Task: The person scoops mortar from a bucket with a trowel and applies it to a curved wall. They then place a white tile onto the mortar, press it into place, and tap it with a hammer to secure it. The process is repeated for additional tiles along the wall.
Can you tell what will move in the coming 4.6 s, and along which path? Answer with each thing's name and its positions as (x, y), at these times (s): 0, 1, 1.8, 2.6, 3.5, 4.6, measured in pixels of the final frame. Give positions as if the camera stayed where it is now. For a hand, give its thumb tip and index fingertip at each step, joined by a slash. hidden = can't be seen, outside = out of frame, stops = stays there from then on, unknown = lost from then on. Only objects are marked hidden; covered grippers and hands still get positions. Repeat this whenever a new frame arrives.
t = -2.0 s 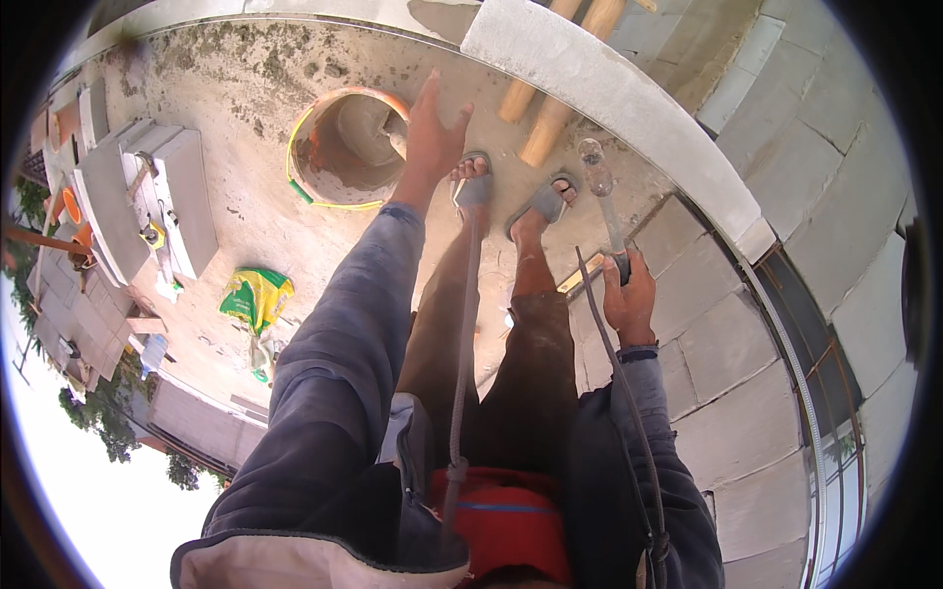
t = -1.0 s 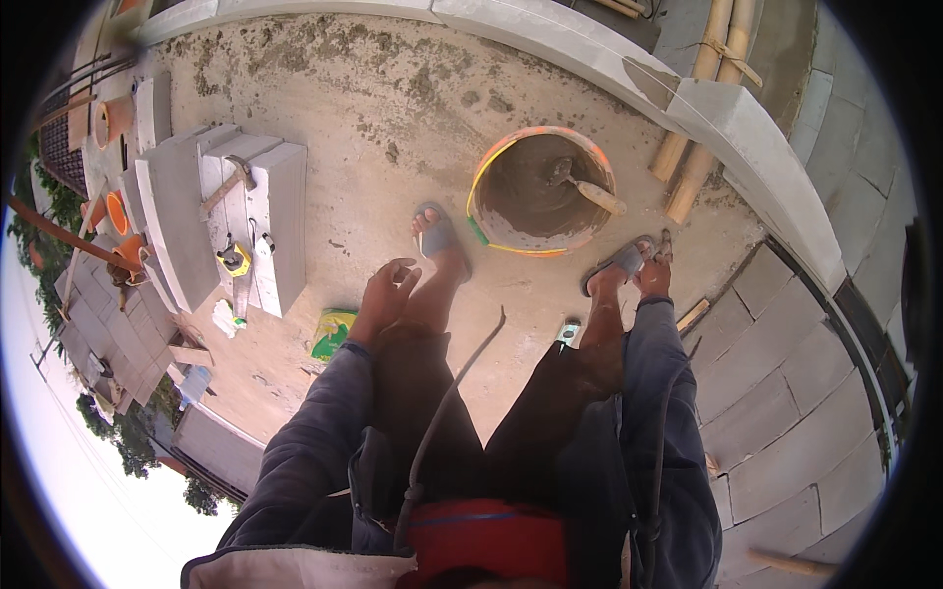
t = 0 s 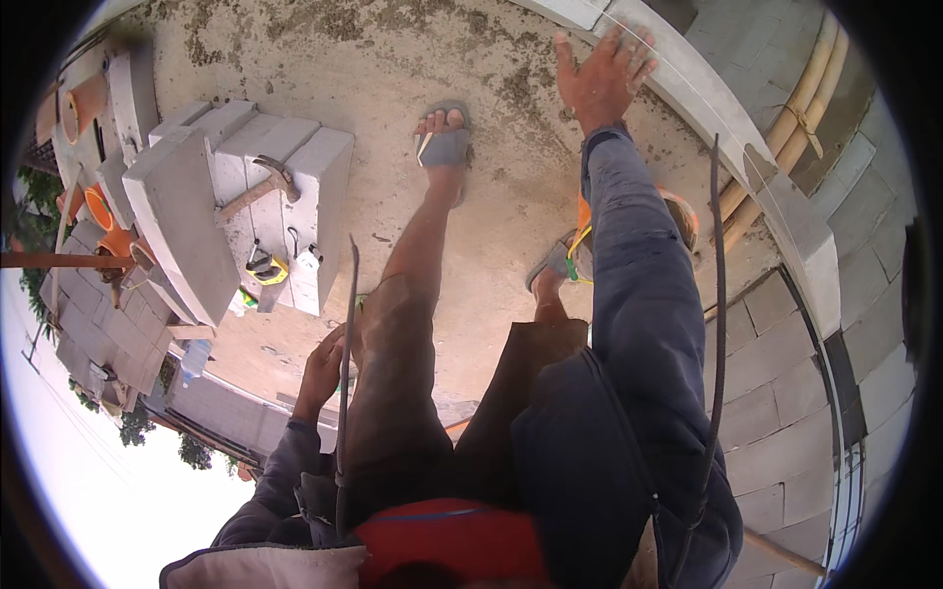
orange mortar bucket with yellow handle: (663, 228) (640, 239) (607, 208) (584, 159) (571, 159) (569, 178)
wooden-handled trowel: (656, 223) (656, 223) (638, 211) (564, 201) (757, 193) (741, 162)
left hand: (343, 339)/(347, 327) (466, 220)/(456, 200) (640, 184)/(597, 189) (639, 161)/(609, 133) (574, 113)/(538, 118) (566, 151)/(536, 152)
right hand: (560, 49)/(612, 29) (594, 269)/(600, 259) (636, 226)/(642, 215) (567, 222)/(578, 212) (725, 209)/(748, 207) (714, 185)/(736, 180)

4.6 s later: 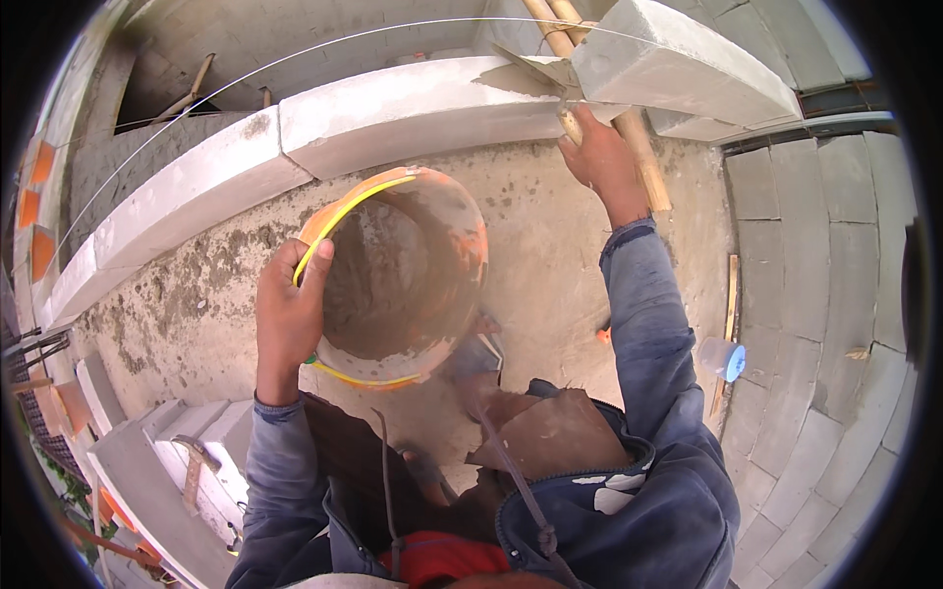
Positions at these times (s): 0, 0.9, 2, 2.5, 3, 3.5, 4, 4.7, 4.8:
orange mortar bucket with yellow handle: (392, 278) (369, 278) (322, 321) (303, 299) (294, 309) (286, 318) (303, 323) (280, 322) (283, 319)
wooden-handled trowel: (554, 91) (431, 119) (380, 352) (423, 93) (348, 114) (363, 240) (372, 349) (315, 172) (319, 123)
left hand: (325, 244)/(316, 274) (290, 256)/(284, 291) (275, 276)/(283, 301) (199, 307)/(225, 305) (192, 312)/(213, 316) (203, 319)/(223, 338) (240, 302)/(258, 326) (187, 331)/(213, 323) (190, 331)/(217, 324)
right hand: (565, 141)/(575, 112) (475, 165)/(462, 135) (420, 390)/(403, 361) (459, 163)/(453, 121) (395, 171)/(386, 131) (438, 271)/(408, 238) (424, 367)/(405, 335) (370, 236)/(356, 205) (366, 178)/(352, 141)

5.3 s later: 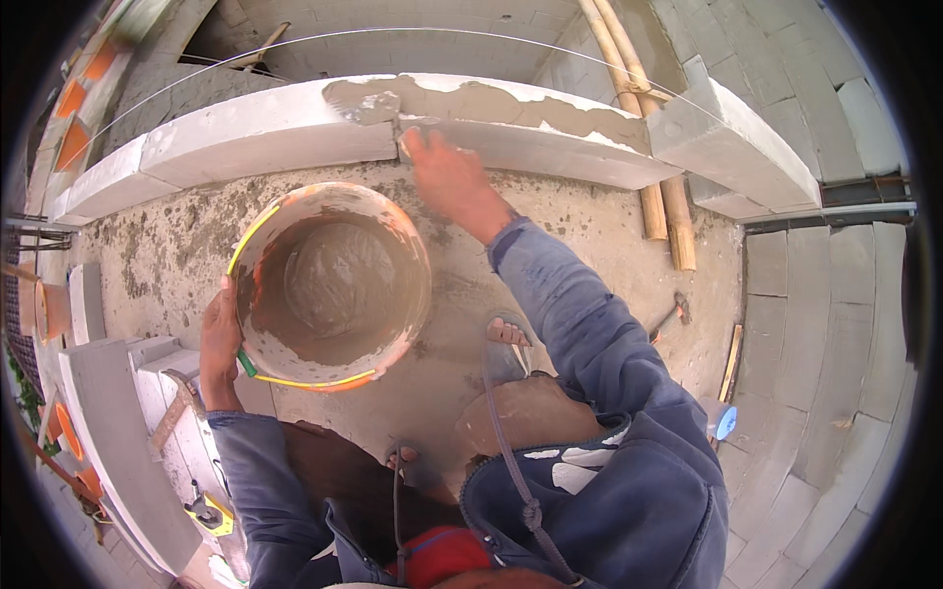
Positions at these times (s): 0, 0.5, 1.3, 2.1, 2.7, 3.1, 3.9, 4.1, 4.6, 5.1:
orange mortar bucket with yellow handle: (330, 286) (333, 284) (355, 285) (353, 265) (422, 255) (433, 250) (425, 246) stops
wooden-handled trowel: (386, 115) (439, 208) (408, 331) (449, 221) (652, 173) (682, 198) (703, 218) (678, 153) (698, 209) (692, 175)
left hand: (224, 277)/(249, 284) (226, 275)/(253, 277) (293, 255)/(309, 287) (261, 237)/(285, 243) (332, 207)/(337, 218) (353, 195)/(361, 218) (341, 199)/(349, 224) stops
right hand: (424, 167)/(418, 139) (478, 257)/(475, 225) (469, 346)/(456, 326) (503, 273)/(479, 258) (661, 198)/(652, 204) (687, 225)/(673, 228) (713, 251)/(696, 247) (667, 195)/(676, 188) (681, 245)/(690, 236) (702, 214)/(717, 210)

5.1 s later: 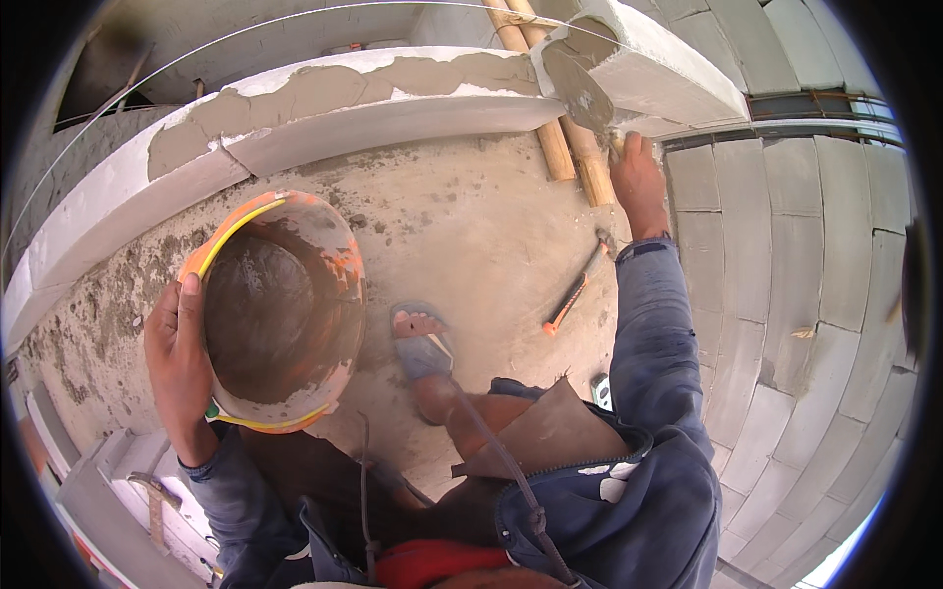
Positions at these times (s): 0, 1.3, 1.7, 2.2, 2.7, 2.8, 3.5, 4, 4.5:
orange mortar bucket with yellow handle: (277, 311) (232, 332) (208, 366) (195, 375) stops
wooden-handled trowel: (594, 110) (562, 194) (285, 301) (241, 389) stops
left hand: (186, 280)/(207, 283) (146, 309)/(172, 318) (138, 372)/(160, 380) (173, 547)/(165, 545) unknown
right hand: (611, 150)/(628, 144) (578, 242)/(589, 215) (338, 324)/(296, 295) (246, 377)/(202, 365) (340, 461)/(306, 435) (367, 423)/(344, 389) (605, 586)/(611, 562) outside outside

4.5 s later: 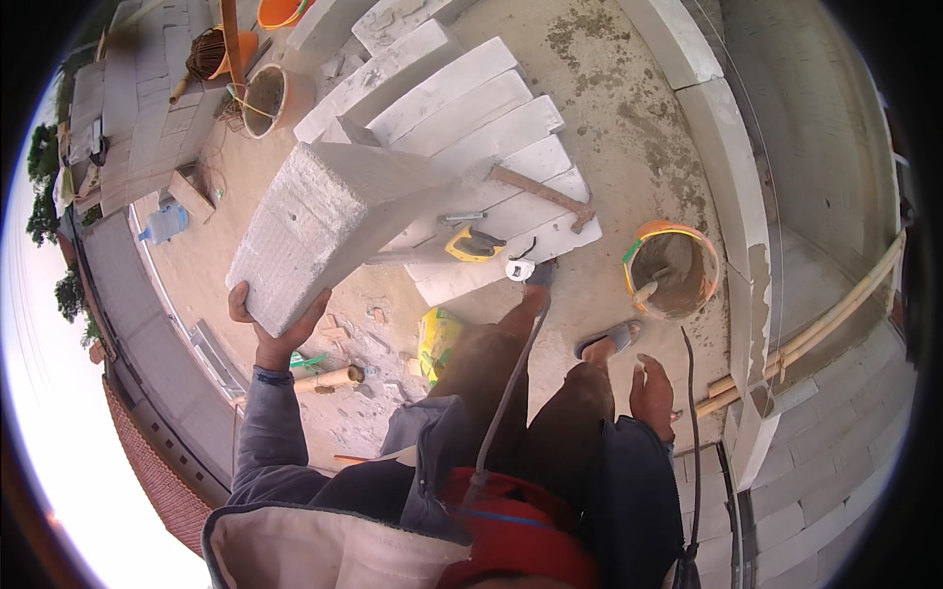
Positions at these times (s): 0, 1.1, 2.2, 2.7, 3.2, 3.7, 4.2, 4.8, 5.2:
large white rectangular block: (342, 214) (350, 185) (557, 324) (602, 420) (766, 434) (798, 384) (781, 378) (780, 375) (777, 370)
left hand: (326, 287)/(269, 269) (356, 264)/(271, 226) (466, 339)/(503, 287) (576, 448)/(628, 415) (763, 443)/(794, 440) (805, 372)/(827, 374) (785, 366)/(808, 365) (781, 362)/(802, 362) (776, 356)/(795, 356)
right hand: (631, 376)/(637, 362) (406, 105)/(389, 91) (649, 352)/(647, 322) (623, 457)/(659, 442) (756, 480)/(777, 476) (801, 428)/(815, 419) (787, 419)/(799, 410) (782, 412)/(794, 402) (777, 406)/(791, 397)

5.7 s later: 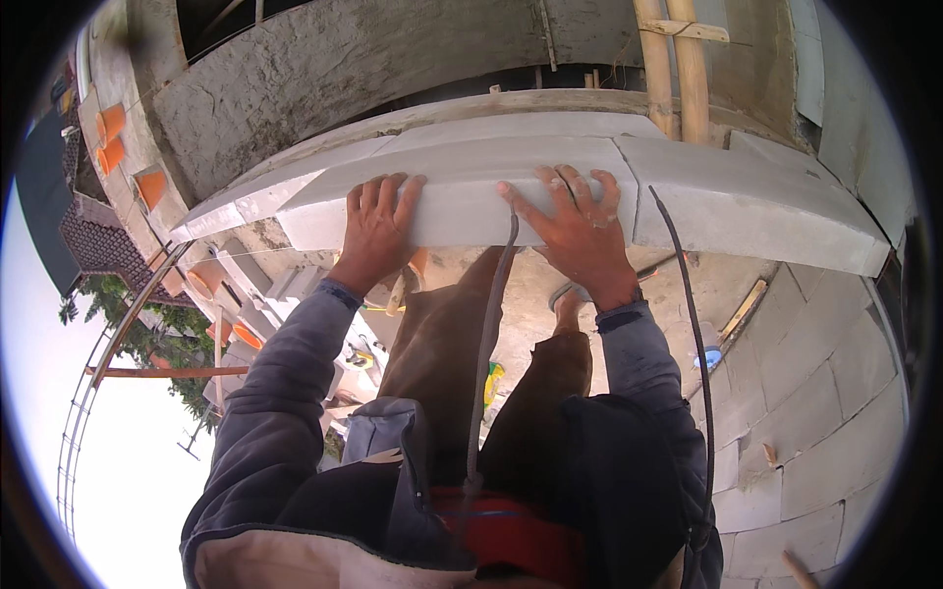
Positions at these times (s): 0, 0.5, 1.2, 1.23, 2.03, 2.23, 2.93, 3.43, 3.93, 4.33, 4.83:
small sledgehammer with orange and black handle: (659, 264) (659, 264) (659, 264) (659, 264) (659, 264) (654, 272) (668, 286) (661, 269) (649, 237) (653, 232) (466, 234)
large white rectangular block: (457, 194) (458, 195) (462, 199) (462, 199) (490, 190) (521, 185) (503, 211) (455, 180) (466, 190) (463, 184) (404, 200)
left hand: (406, 231)/(420, 176) (409, 224)/(423, 175) (409, 233)/(424, 180) (409, 232)/(424, 179) (434, 249)/(425, 168) (478, 235)/(489, 173) (480, 212)/(458, 173) (519, 159)/(487, 134) (518, 164)/(486, 159) (516, 161)/(488, 154) (352, 250)/(354, 237)
right hand: (543, 216)/(507, 185) (546, 216)/(507, 184) (539, 237)/(506, 191) (539, 237)/(506, 190) (573, 293)/(580, 277) (639, 268)/(651, 274) (660, 291)/(658, 294) (650, 330)/(666, 308) (650, 296)/(664, 272) (654, 299)/(667, 276) (502, 306)/(483, 266)

